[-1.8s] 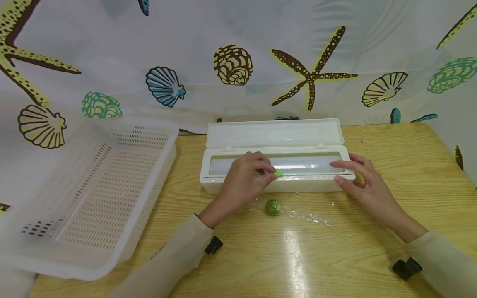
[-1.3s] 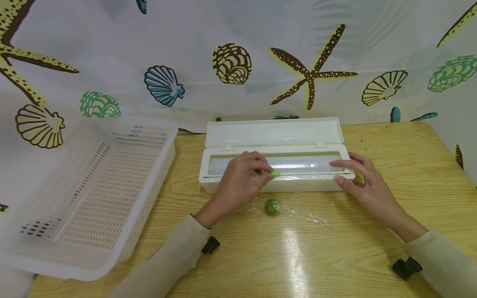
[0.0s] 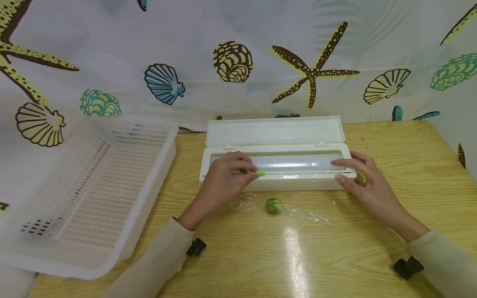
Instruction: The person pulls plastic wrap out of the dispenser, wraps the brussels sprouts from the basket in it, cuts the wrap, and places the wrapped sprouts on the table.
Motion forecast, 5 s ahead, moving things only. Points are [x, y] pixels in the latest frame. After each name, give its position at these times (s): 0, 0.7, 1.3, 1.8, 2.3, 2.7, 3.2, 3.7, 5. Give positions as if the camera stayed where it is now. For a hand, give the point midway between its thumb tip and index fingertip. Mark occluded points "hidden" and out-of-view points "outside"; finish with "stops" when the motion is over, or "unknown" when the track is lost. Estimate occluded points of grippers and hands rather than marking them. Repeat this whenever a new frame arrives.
green slide cutter: [260, 172] [251, 172] [243, 173] [240, 173] [237, 173] [236, 173] [227, 173] [221, 173] [216, 174]
left hand: [244, 173] [235, 173] [228, 173] [225, 174] [224, 174] [222, 174] [214, 174] [208, 174] [203, 173]

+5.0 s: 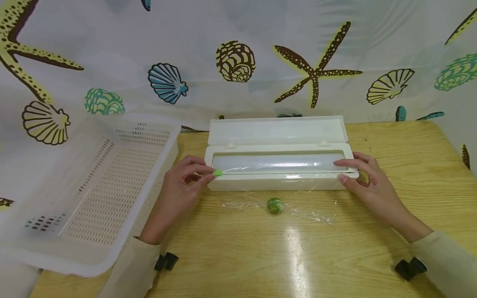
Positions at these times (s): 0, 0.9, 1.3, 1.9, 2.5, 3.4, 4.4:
green slide cutter: [218, 173] [208, 173] stops
left hand: [206, 172] [197, 173] [196, 172] [197, 180] [239, 200] [257, 197] [260, 201]
right hand: [316, 169] [315, 169] [315, 169] [316, 171] [297, 194] [268, 199] [262, 205]

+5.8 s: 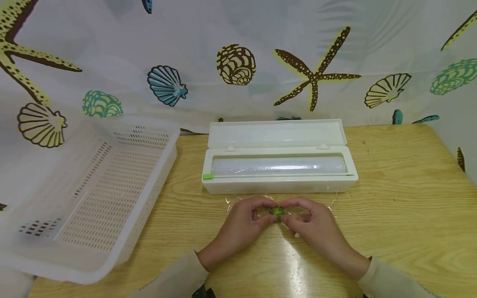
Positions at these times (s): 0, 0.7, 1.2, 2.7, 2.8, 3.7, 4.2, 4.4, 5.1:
clear plastic wrap sheet: [280, 212] [280, 214] [279, 212] [279, 213] [279, 213] [280, 210] [279, 210] [275, 211] [276, 222]
left hand: [261, 207] [258, 208] [261, 208] [260, 207] [259, 206] [263, 205] [261, 202] [253, 208] [261, 216]

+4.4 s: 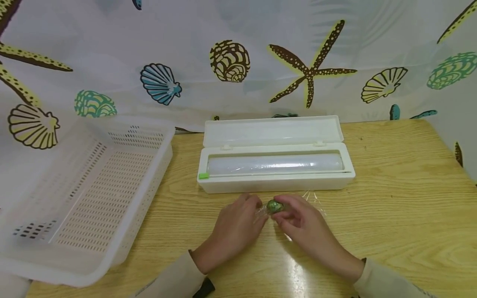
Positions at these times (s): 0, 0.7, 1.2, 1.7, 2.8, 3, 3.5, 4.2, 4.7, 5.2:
green brussels sprout: [274, 207] [276, 214] [276, 217] [273, 223] [274, 229] [274, 228] [272, 229] [272, 226] [273, 226] [276, 233]
clear plastic wrap sheet: [273, 209] [273, 220] [269, 222] [270, 225] [273, 229] [273, 228] [272, 225] [273, 219] [275, 219] [275, 223]
left hand: [250, 207] [258, 215] [240, 209] [253, 208] [259, 217] [261, 217] [261, 221] [261, 223] [258, 216] [260, 220]
right hand: [260, 204] [257, 211] [255, 211] [256, 213] [257, 217] [257, 217] [259, 221] [261, 216] stops

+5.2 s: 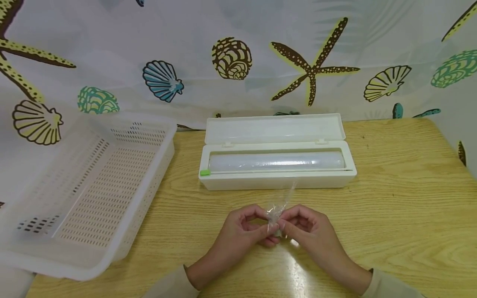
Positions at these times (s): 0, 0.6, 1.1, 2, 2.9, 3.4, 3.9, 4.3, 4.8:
clear plastic wrap sheet: [275, 221] [272, 224] [272, 223] [269, 225] [268, 227] [270, 224] [273, 223] stops
right hand: [263, 215] [262, 213] [262, 210] [255, 226] [252, 227] [254, 225] [256, 224] [260, 220] [259, 218]

